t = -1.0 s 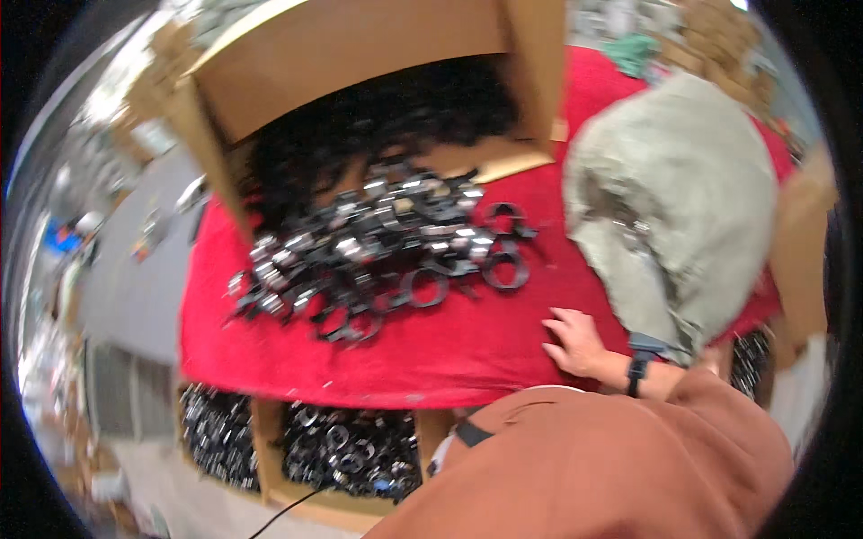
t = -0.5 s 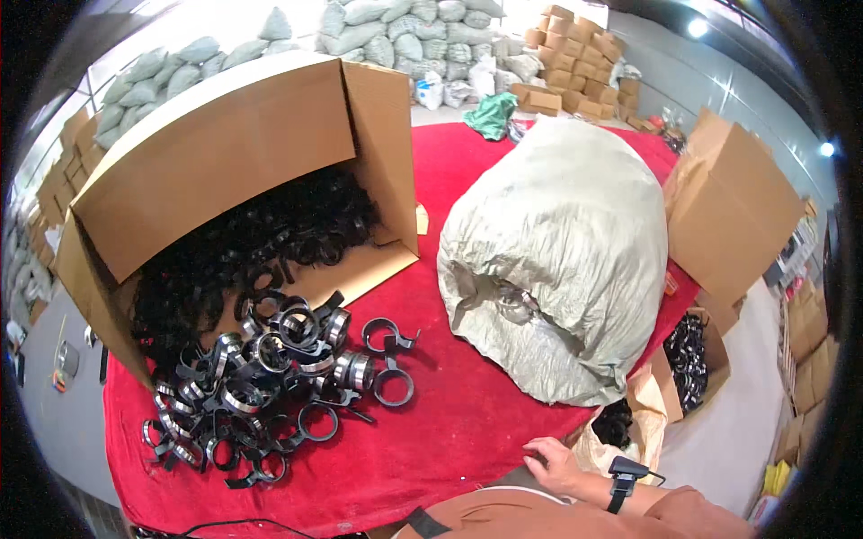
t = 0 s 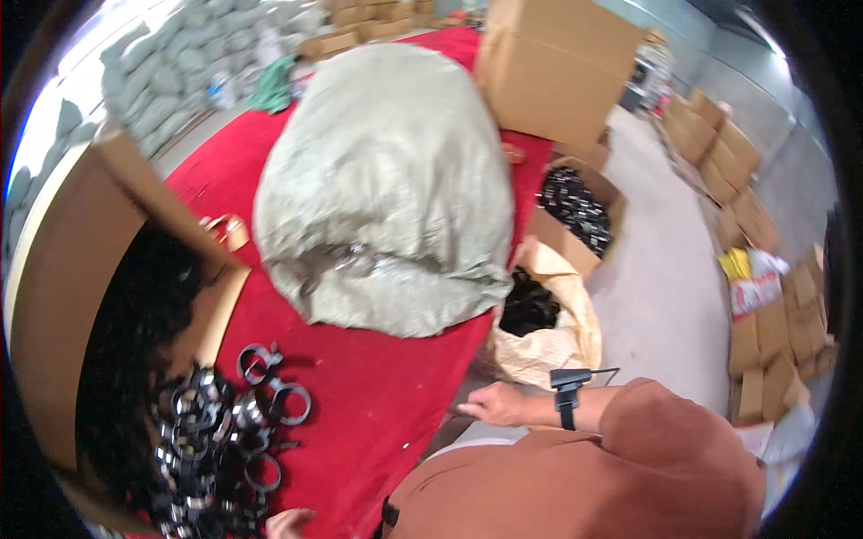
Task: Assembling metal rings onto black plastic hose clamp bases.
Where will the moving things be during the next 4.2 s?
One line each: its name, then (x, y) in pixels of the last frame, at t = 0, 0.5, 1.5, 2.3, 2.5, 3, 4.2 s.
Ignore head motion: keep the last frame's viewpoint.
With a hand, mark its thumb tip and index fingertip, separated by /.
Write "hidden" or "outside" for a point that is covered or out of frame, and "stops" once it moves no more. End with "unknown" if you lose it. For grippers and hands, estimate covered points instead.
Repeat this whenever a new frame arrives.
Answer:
mallet with orange head and wooden handle: (512, 159) (512, 159) (525, 146) (338, 352) (342, 349) (334, 340) (350, 301)
tan plastic stool: hidden (556, 408) hidden hidden hidden (534, 465) (552, 489)
left hand: (289, 527)/(298, 512) (366, 414)/(366, 418) (386, 400)/(384, 410) outside (501, 517)/(497, 516) (528, 450)/(514, 460) (502, 490)/(506, 486)
right hand: (464, 410)/(471, 410) (540, 286)/(540, 288) (523, 178)/(525, 177) (401, 357)/(404, 348) (406, 346)/(409, 341) (395, 326)/(407, 328) (420, 305)/(422, 288)

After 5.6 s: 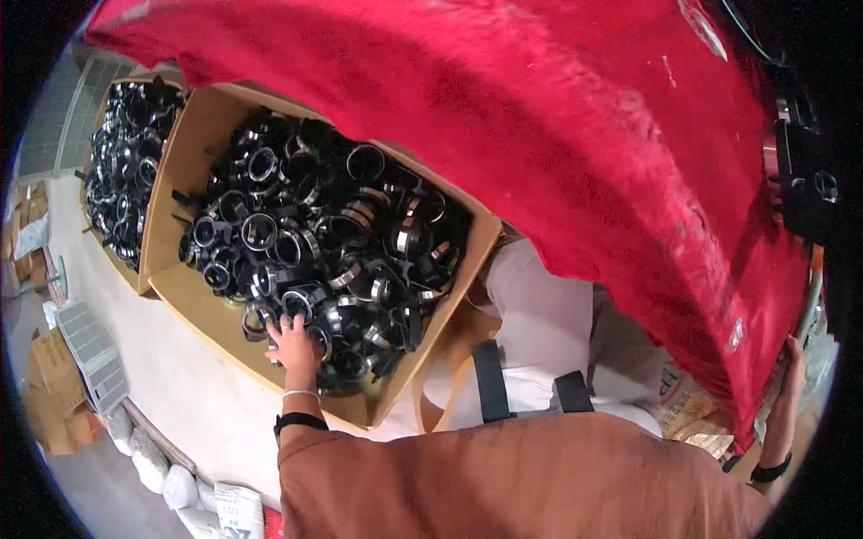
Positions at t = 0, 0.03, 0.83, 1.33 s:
bunch of assembled black clamps with metal rings: (324, 269) (323, 269) (362, 242) (337, 258)
left hand: (311, 345)/(304, 323) (310, 346)/(304, 324) (438, 199)/(411, 192) (353, 304)/(332, 293)

